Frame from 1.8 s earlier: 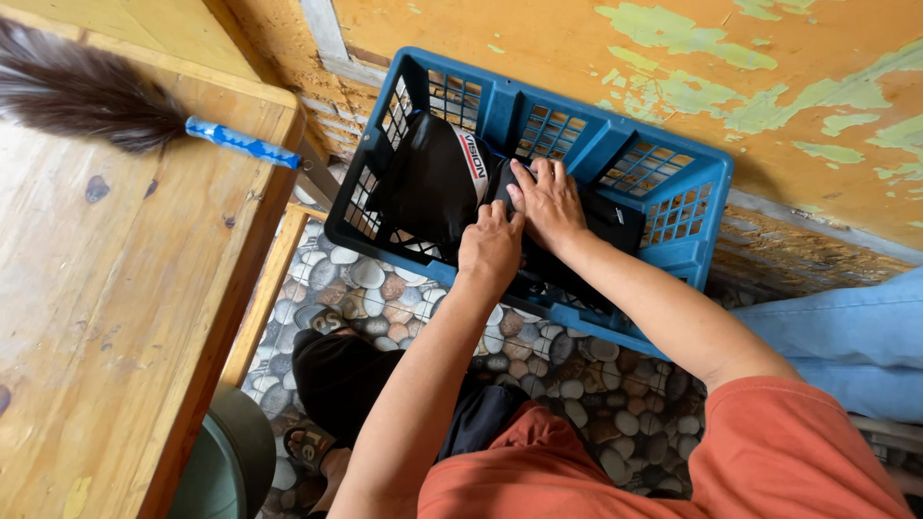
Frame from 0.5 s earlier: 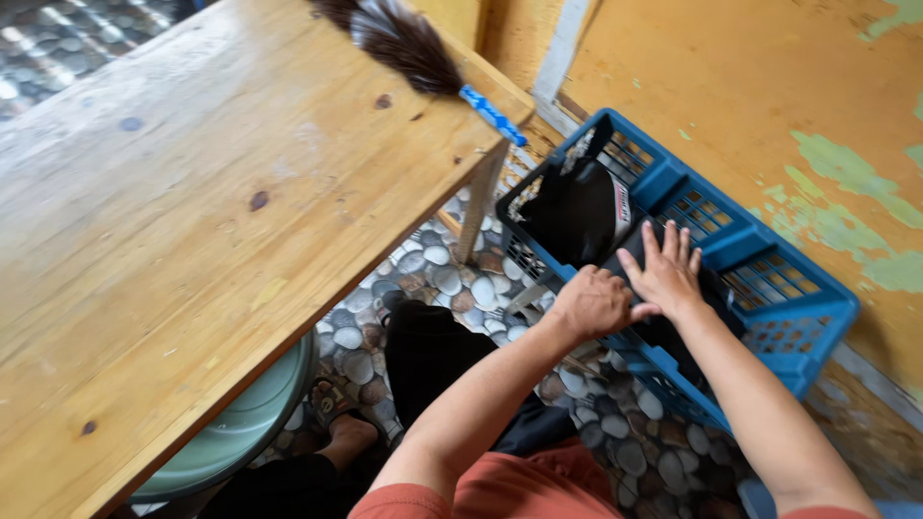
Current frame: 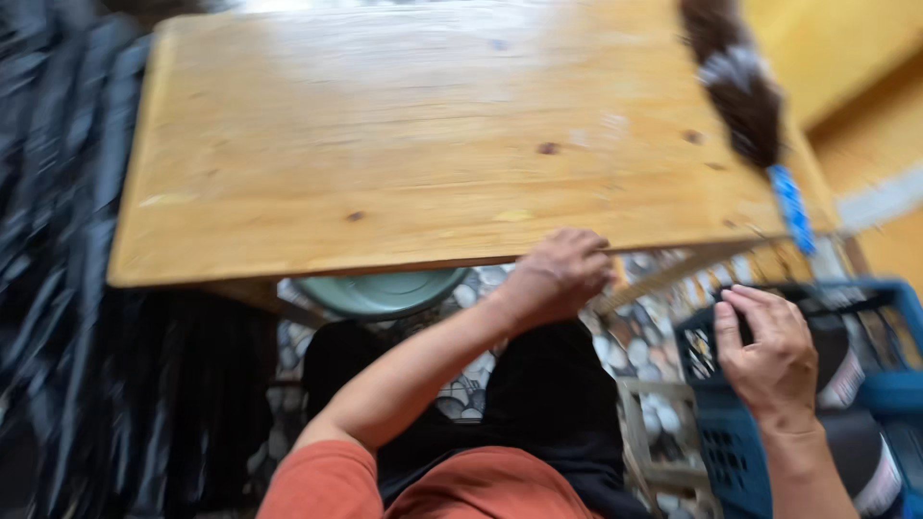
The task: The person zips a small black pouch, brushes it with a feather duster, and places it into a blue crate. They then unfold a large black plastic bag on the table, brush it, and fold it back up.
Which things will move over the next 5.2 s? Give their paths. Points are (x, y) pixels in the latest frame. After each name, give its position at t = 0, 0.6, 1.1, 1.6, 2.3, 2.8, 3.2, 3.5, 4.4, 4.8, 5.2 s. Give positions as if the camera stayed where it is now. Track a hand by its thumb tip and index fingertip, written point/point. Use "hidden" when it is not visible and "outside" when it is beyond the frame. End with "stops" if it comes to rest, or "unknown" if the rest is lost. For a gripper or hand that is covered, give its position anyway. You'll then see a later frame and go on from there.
large black plastic bag with blue strip: hidden outside outside outside outside outside outside outside (60, 162) (339, 132) (441, 123)
left hand: (615, 276)/(606, 269) (388, 232)/(375, 221) (44, 183)/outside outside outside outside outside outside outside (147, 119)/(154, 110) (246, 45)/(219, 20)
right hand: (721, 305)/(725, 294) (422, 211)/(422, 189) (394, 201)/(397, 184) (145, 202)/(142, 182) outside outside/(4, 181) outside/(3, 193) outside/(9, 195) (147, 162)/(193, 160) (353, 190)/(352, 204) (379, 175)/(364, 195)

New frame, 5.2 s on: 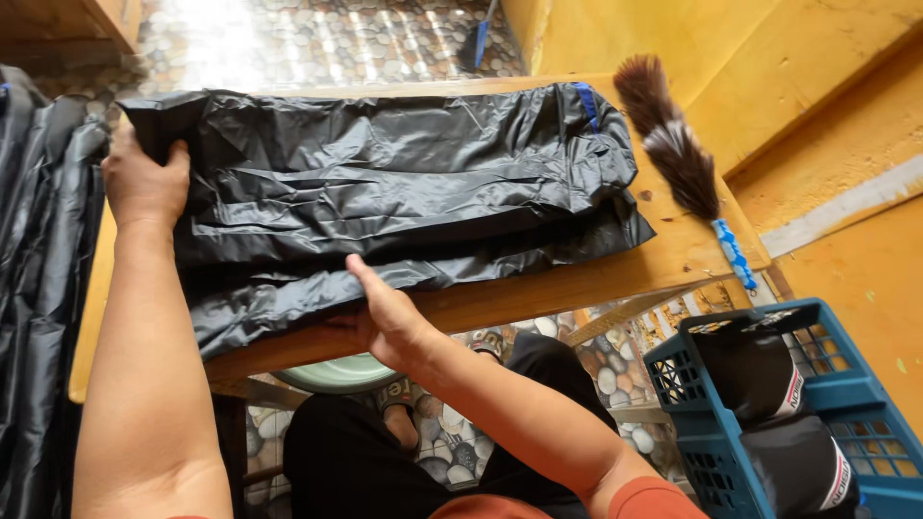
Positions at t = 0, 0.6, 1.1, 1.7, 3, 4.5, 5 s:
large black plastic bag with blue strip: (404, 202) (391, 202) (391, 202) (391, 202) (391, 202) (379, 203) (407, 189)
feather duster with blue handle: (685, 166) (678, 160) (537, 142) (649, 172) (308, 239) (620, 167) (474, 310)
left hand: (180, 141)/(147, 119) (340, 203)/(298, 152) (387, 268)/(371, 223) (390, 269)/(373, 236) (234, 259)/(206, 250) (346, 161)/(343, 159) (349, 163)/(357, 139)
right hand: (349, 260)/(334, 280) (687, 227)/(711, 214) (580, 251)/(582, 218) (662, 256)/(664, 224) (367, 338)/(356, 291) (651, 302)/(653, 256) (577, 407)/(556, 362)

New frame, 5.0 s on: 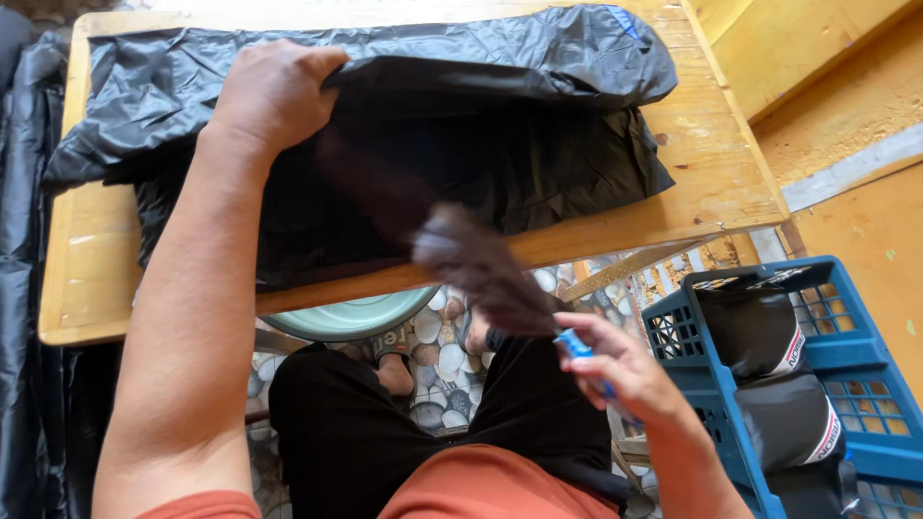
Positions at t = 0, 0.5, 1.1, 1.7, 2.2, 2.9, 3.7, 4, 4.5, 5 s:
large black plastic bag with blue strip: (397, 123) (381, 126) (382, 133) (382, 133) (382, 133) (381, 123) (387, 204) (396, 220) (379, 195) (422, 95)
feather duster with blue handle: (469, 259) (584, 296) (391, 156) (623, 77) (713, 87) (704, 104) stops
left hand: (332, 91)/(340, 63) (349, 131)/(359, 110) (429, 240)/(385, 179) (429, 237)/(389, 180) (401, 270)/(371, 154) (342, 206)/(363, 177) (324, 330)/(336, 252) (270, 377)/(270, 286) (218, 296)/(231, 267) (129, 117)/(152, 134)
right hand: (573, 363)/(553, 317) (723, 422)/(681, 374) (449, 266)/(429, 224) (642, 184)/(647, 148) (679, 185)/(726, 102) (622, 160)/(577, 132) (648, 223)/(615, 199) (641, 262)/(606, 222) (654, 221)/(631, 202) (747, 30)/(743, 2)

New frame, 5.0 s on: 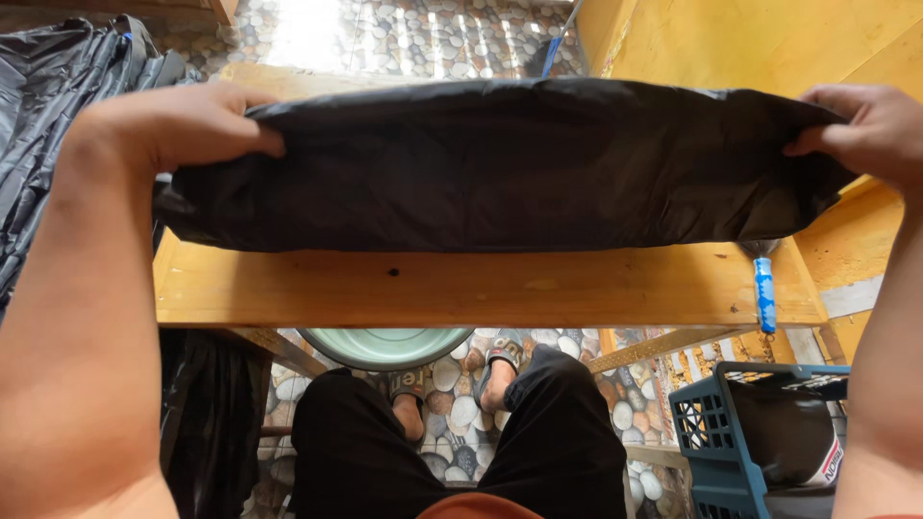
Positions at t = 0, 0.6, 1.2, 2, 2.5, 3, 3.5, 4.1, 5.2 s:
large black plastic bag with blue strip: (505, 166) (506, 132) (474, 175) (474, 175) (474, 175) (474, 175) (474, 175) (474, 175) (481, 173)
feather duster with blue handle: (759, 248) (759, 248) (759, 248) (783, 172) (575, 189) (615, 183) (341, 192) (769, 197) (750, 192)
left hand: (277, 151)/(288, 166) (336, 65)/(329, 68) (403, 104)/(375, 66) (427, 220)/(405, 178) (428, 221)/(406, 185) (350, 197)/(310, 166) (307, 216)/(275, 198) (304, 215)/(267, 192) (317, 132)/(291, 154)
right hand: (791, 149)/(788, 125) (687, 70)/(688, 71) (619, 104)/(636, 75) (775, 264)/(783, 270) (630, 299)/(620, 252) (631, 287)/(637, 255) (442, 307)/(425, 256) (770, 271)/(788, 245) (652, 157)/(651, 168)

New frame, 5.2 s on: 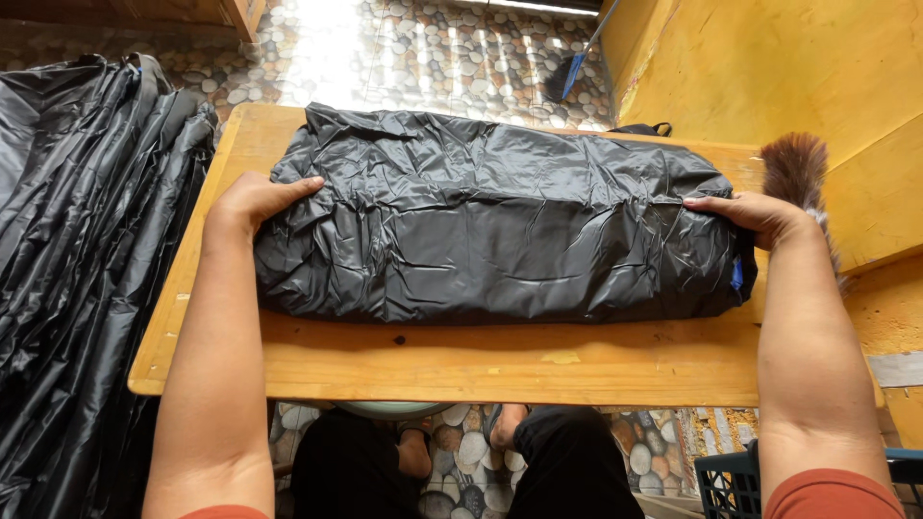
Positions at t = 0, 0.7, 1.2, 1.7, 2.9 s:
large black plastic bag with blue strip: (498, 219) (508, 187) (513, 139) (521, 278) (502, 273)
left hand: (325, 179)/(298, 198) (307, 149)/(307, 130) (278, 197)/(258, 181) (279, 232)/(301, 246) (385, 405)/(405, 317)
right hand: (684, 204)/(682, 214) (727, 190)/(716, 168) (794, 225)/(770, 211) (741, 270)/(734, 251) (645, 374)/(627, 310)

